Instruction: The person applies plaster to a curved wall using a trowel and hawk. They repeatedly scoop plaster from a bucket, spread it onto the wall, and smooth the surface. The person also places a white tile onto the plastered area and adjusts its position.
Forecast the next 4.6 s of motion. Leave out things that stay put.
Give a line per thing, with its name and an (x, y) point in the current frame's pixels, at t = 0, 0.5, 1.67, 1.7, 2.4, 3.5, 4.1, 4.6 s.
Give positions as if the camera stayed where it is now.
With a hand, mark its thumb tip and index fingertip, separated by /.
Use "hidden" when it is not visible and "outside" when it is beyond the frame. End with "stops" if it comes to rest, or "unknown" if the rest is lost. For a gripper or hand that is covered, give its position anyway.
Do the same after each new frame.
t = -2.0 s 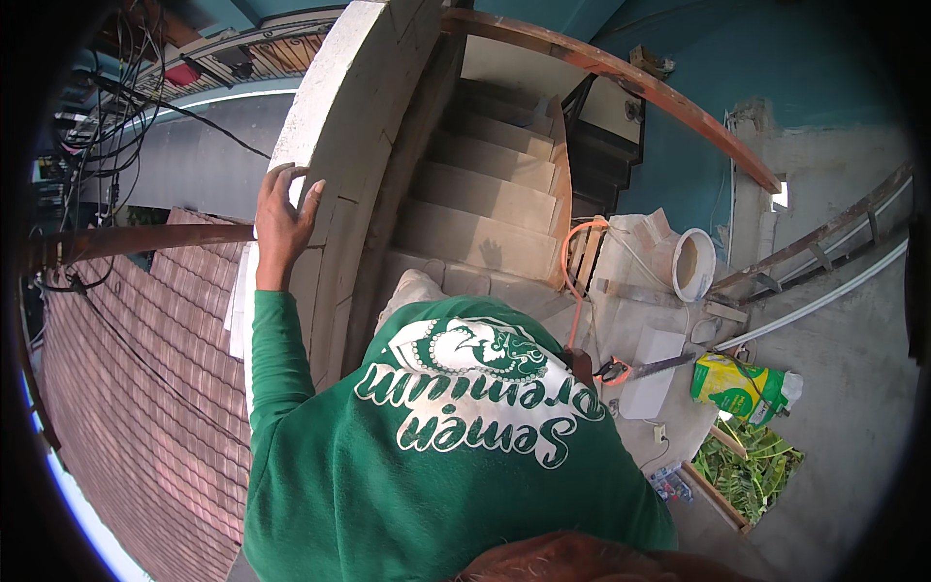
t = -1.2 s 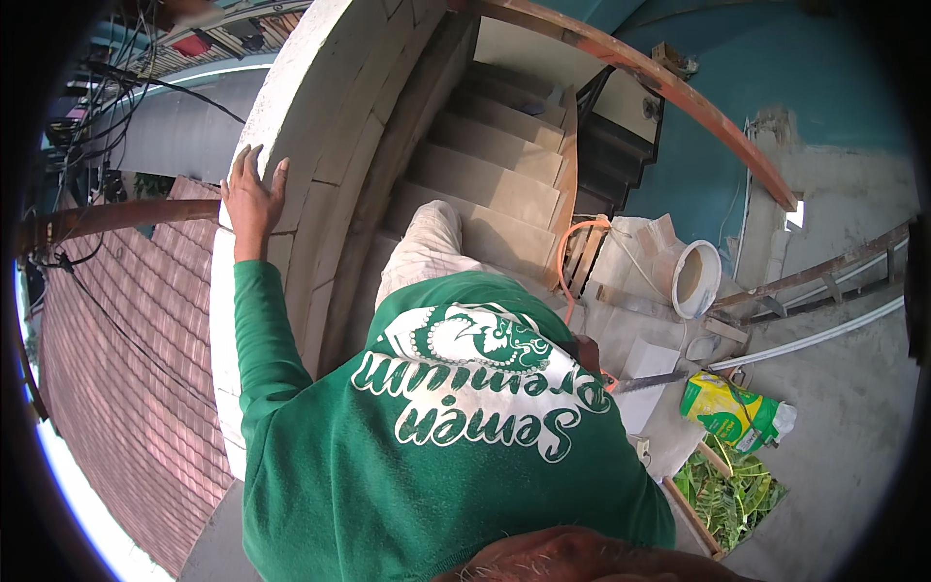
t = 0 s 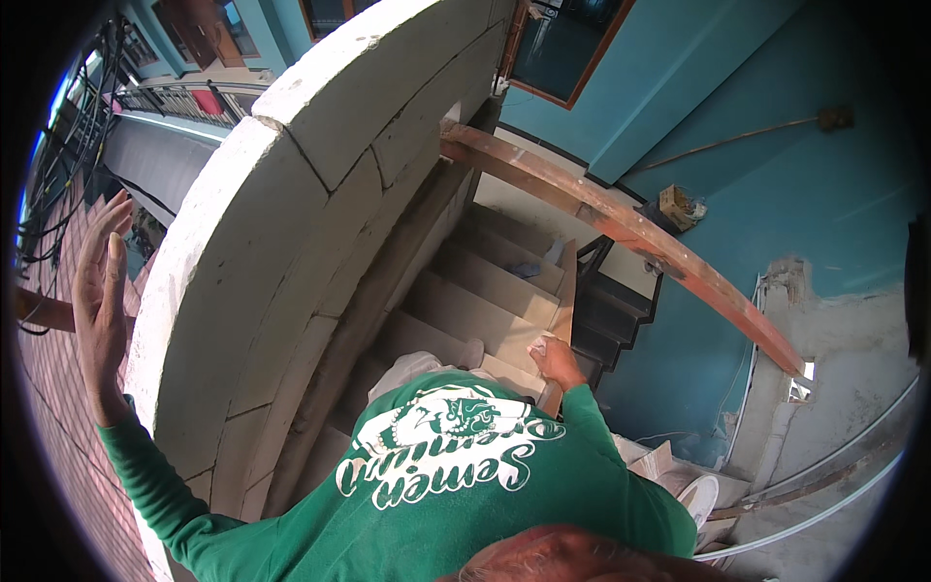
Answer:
small wooden stick with string: (538, 346) (545, 269) (518, 3) (518, 3) outside outside stops
left hand: (117, 244)/(124, 205) outside outside/(333, 14) outside/(334, 15) outside/(340, 10) outside outside outside
right hand: (528, 349)/(536, 348) (538, 268)/(542, 265) (521, 8)/(525, 15) (521, 8)/(523, 16) outside outside stops

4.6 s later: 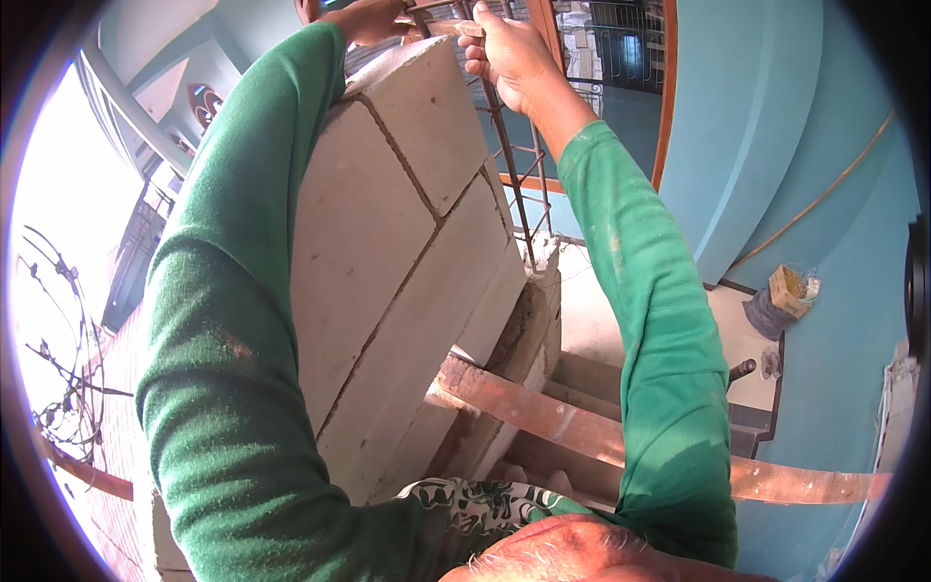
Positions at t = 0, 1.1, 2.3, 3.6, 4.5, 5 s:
small wooden stick with string: (448, 28) (444, 28) hidden outside outside outside
left hand: (413, 30)/(420, 23) (396, 21)/(393, 18) (308, 4)/(310, 4) outside outside outside
right hand: (474, 9)/(465, 34) (524, 438)/(541, 381) (523, 435)/(541, 391) stops

